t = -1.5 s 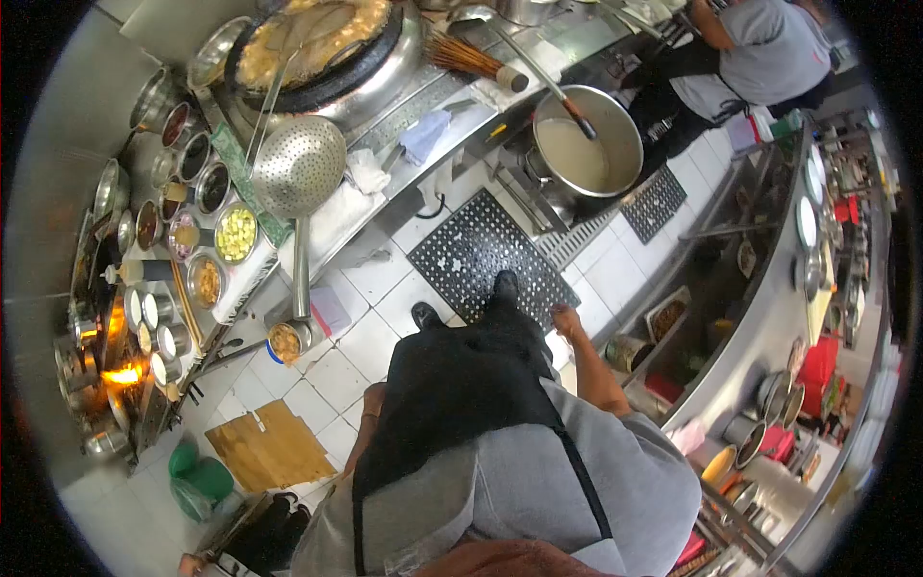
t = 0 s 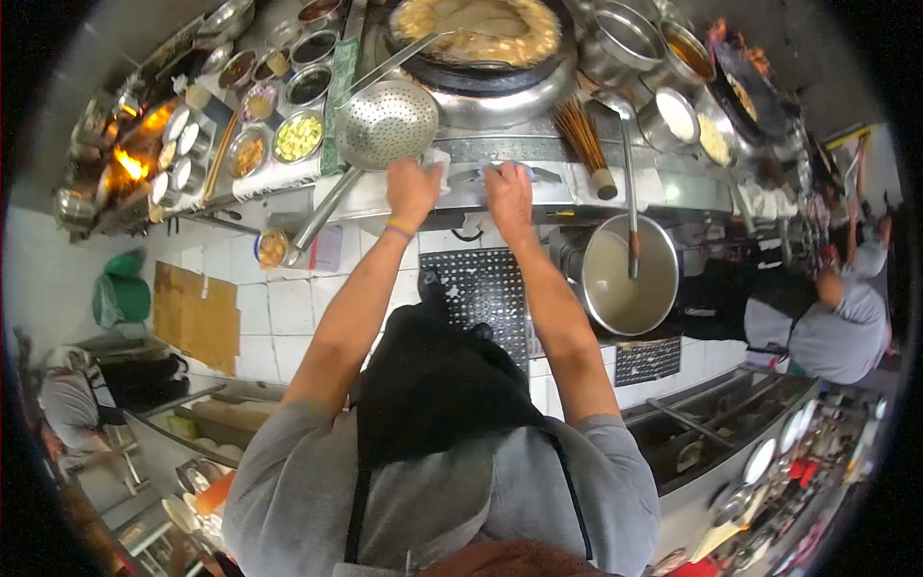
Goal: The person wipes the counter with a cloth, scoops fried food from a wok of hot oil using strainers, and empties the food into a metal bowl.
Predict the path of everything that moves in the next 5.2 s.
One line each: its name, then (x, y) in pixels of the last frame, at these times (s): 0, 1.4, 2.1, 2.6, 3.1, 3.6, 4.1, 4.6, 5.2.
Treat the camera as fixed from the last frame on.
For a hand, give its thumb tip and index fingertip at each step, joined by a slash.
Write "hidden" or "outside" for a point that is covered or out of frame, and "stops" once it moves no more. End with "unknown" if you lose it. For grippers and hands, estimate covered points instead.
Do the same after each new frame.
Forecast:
light blue cloth: (508, 172) (461, 189) (594, 190) (553, 224) (505, 223) (539, 211) (431, 252) (528, 201) (487, 242)
small white towel: (433, 170) (337, 235) (327, 238) (352, 220) (363, 194) (351, 194) (397, 205) (442, 174) (438, 171)
left hand: (435, 169)/(413, 166) (294, 204)/(314, 199) (279, 218)/(315, 197) (317, 191)/(335, 185) (339, 164)/(350, 160) (329, 179)/(338, 174) (392, 202)/(387, 197) (439, 180)/(427, 166) (437, 179)/(424, 162)
right hand: (491, 182)/(488, 170) (437, 171)/(427, 164) (568, 159)/(571, 160) (536, 203)/(539, 203) (499, 199)/(503, 199) (528, 197)/(530, 194) (429, 230)/(424, 226) (517, 214)/(515, 195) (491, 227)/(485, 214)

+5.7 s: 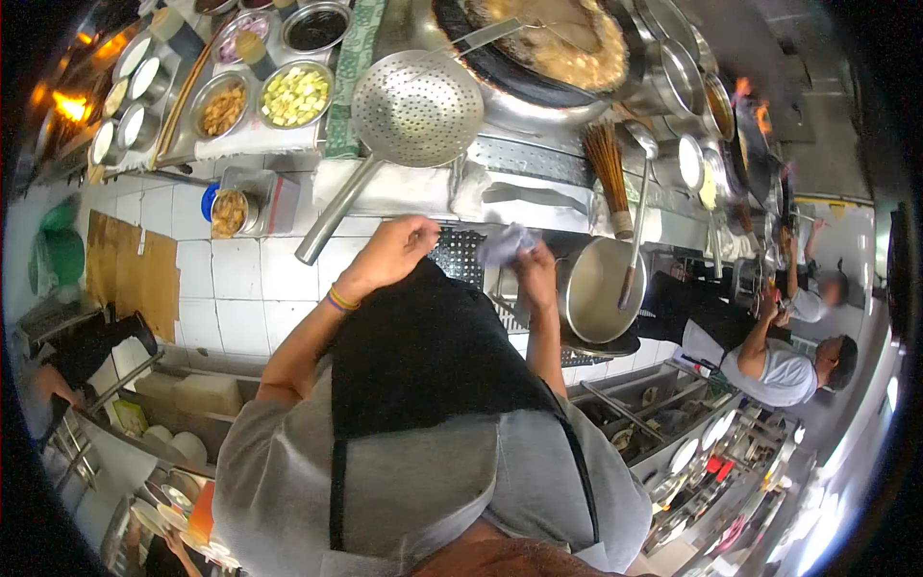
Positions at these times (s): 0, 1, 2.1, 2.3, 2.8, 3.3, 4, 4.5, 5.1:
wire mesh strainer: (560, 27) (560, 27) (560, 27) (560, 27) (560, 27) (619, 14) (733, 46) (736, 73) (707, 93)
light blue cloth: (506, 245) (475, 224) (525, 259) (562, 238) (557, 203) (546, 201) stops
left hand: (433, 241)/(432, 232) (447, 237)/(451, 234) (484, 290)/(487, 274) (467, 278)/(471, 261) (352, 107)/(351, 104) (554, 140)/(545, 129) (467, 274)/(458, 263) (469, 277)/(454, 269) (452, 264)/(444, 249)
right hand: (521, 247)/(515, 239) (516, 216)/(478, 201) (534, 268)/(532, 258) (580, 246)/(578, 233) (537, 204)/(533, 193) (566, 84)/(560, 86) (692, 159)/(688, 143) (684, 170)/(687, 151) (636, 168)/(634, 150)

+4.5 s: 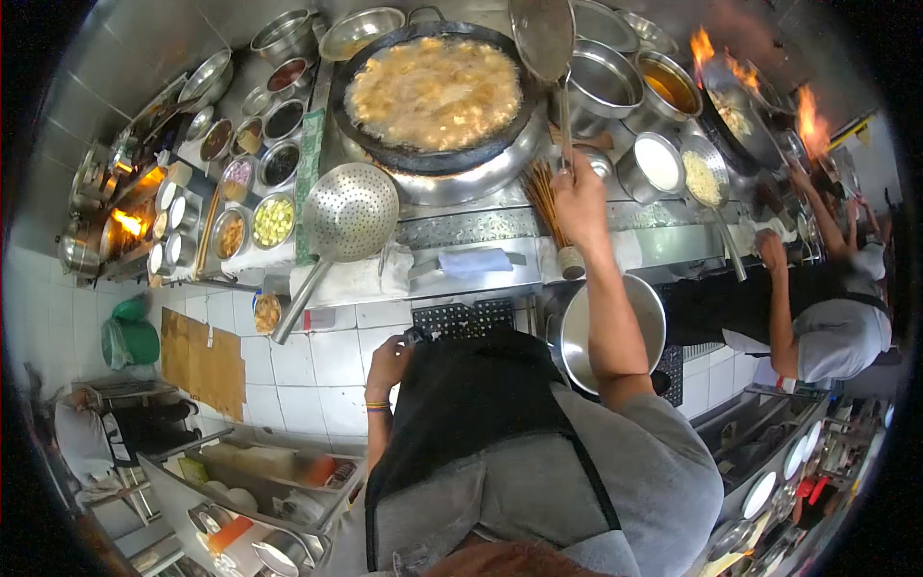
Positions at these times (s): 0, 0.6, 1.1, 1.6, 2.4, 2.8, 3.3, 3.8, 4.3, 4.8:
wire mesh strainer: (542, 32) (534, 85) (525, 87) (517, 41) (537, 39) (512, 67) (470, 87) (476, 78) (500, 63) (517, 56)
left hand: (413, 346)/(405, 341) (380, 335)/(376, 324) (293, 312)/(290, 317) (316, 319)/(324, 322) (292, 328)/(296, 327) (297, 330)/(301, 328) (328, 392)/(329, 387) (318, 391)/(322, 387) (294, 394)/(298, 389) (275, 395)/(280, 391)
right hand: (565, 176)/(566, 152) (476, 203)/(478, 185) (500, 233)/(498, 214) (503, 176)/(502, 163) (561, 188)/(561, 162) (530, 176)/(528, 160) (532, 166)/(524, 156) (526, 181)/(519, 168) (511, 165)/(507, 152) (522, 166)/(512, 155)

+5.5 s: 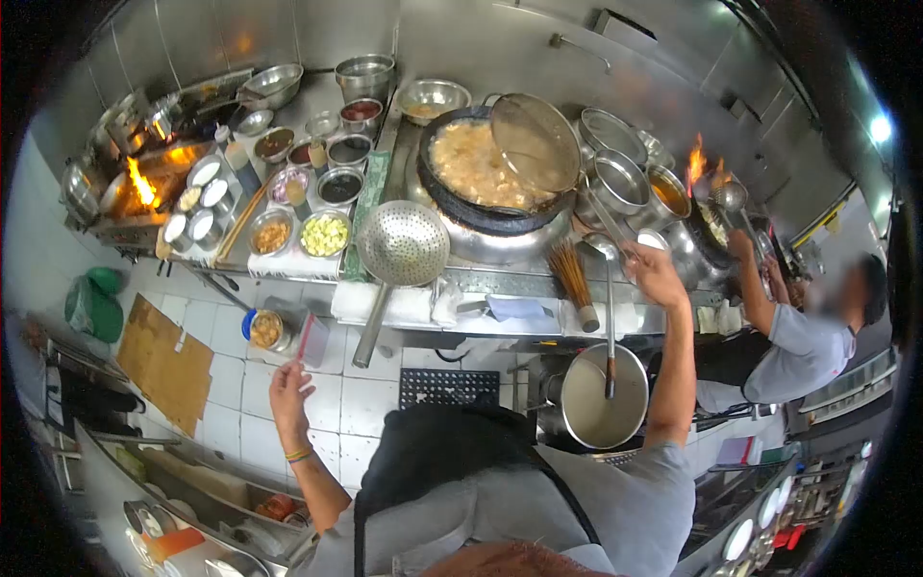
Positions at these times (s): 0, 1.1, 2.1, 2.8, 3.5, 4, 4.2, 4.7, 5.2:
perforated steel skimmer: (402, 244) (402, 244) (402, 244) (403, 244) (406, 247) (413, 227) (413, 224) (412, 230) (403, 251)
wire mesh strainer: (535, 143) (495, 135) (505, 144) (491, 153) (479, 153) (482, 162) (483, 162) (489, 122) (533, 167)
left hand: (293, 367)/(297, 364) (373, 431)/(374, 430) (388, 448)/(380, 445) (345, 363)/(354, 357) (395, 338)/(403, 333) (413, 327)/(418, 319) (413, 322)/(418, 316) (411, 328)/(417, 321) (404, 340)/(408, 336)
right hand: (630, 262)/(622, 244) (563, 252)/(550, 233) (567, 244)/(556, 232) (561, 244)/(550, 229) (560, 245)/(550, 229) (574, 248)/(562, 234) (580, 253)/(566, 239) (601, 253)/(590, 231) (652, 276)/(638, 257)

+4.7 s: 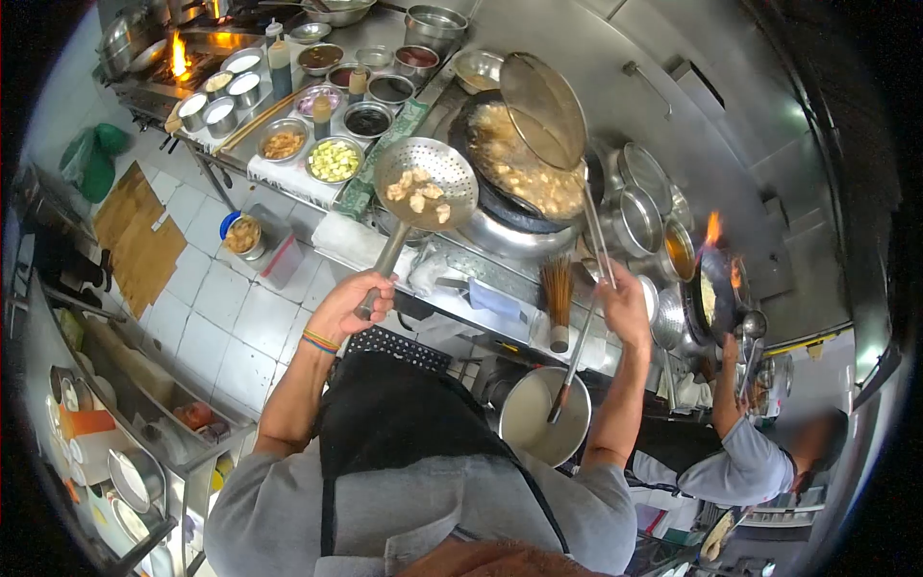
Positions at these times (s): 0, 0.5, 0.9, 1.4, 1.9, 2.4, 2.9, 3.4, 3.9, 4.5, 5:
perforated steel skimmer: (425, 185) (407, 202) (410, 203) (407, 203) (407, 203) (429, 184) (424, 180) (411, 205) stops
wire mesh strainer: (544, 111) (568, 172) (562, 166) (552, 174) (522, 158) (522, 154) (467, 127) (553, 109) (592, 143) (536, 139) (573, 123)
left hand: (387, 282)/(395, 278) (375, 292)/(380, 289) (375, 293)/(382, 290) (375, 292)/(382, 288) (374, 292)/(381, 290) (383, 293)/(391, 284) (377, 284)/(384, 278) (366, 282)/(379, 287) (308, 385)/(304, 383) (298, 369)/(303, 368) (299, 362)/(306, 362)
right hand: (602, 281)/(600, 255) (641, 323)/(635, 299) (611, 305)/(608, 285) (595, 287)/(588, 273) (581, 277)/(574, 260) (581, 276)/(575, 258) (549, 281)/(543, 258) (577, 265)/(577, 240) (614, 312)/(613, 289) (582, 276)/(575, 258) (593, 277)/(589, 259)

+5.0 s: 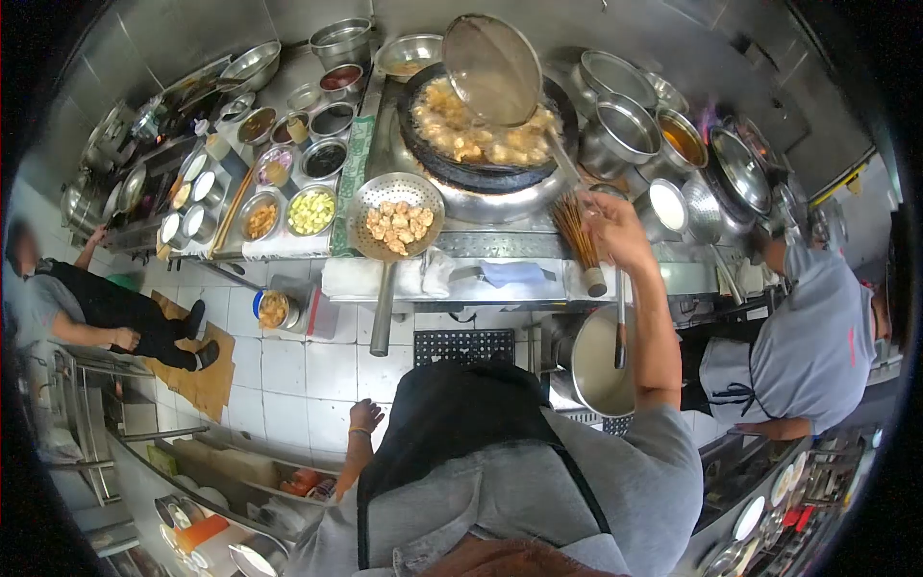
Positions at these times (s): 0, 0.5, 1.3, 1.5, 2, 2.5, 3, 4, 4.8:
perforated steel skimmer: (395, 218) (395, 218) (395, 218) (395, 218) (395, 218) (395, 218) (395, 218) (380, 189) (400, 218)
wire mesh strainer: (492, 69) (486, 108) (493, 97) (483, 83) (521, 93) (461, 104) (447, 111) (421, 107) (503, 117)
left hand: (365, 401)/(373, 397) (375, 402)/(381, 400) (383, 408)/(389, 406) (392, 411)/(396, 410) (408, 429)/(405, 433) (358, 396)/(361, 397) (353, 388)/(354, 389) (366, 308)/(369, 299) (377, 318)/(380, 313)
right hand: (589, 215)/(579, 196) (582, 227)/(570, 214) (595, 230)/(583, 213) (588, 229)/(576, 210) (610, 236)/(599, 212) (557, 234)/(551, 216) (551, 212)/(540, 196) (566, 224)/(553, 205) (654, 239)/(642, 218)

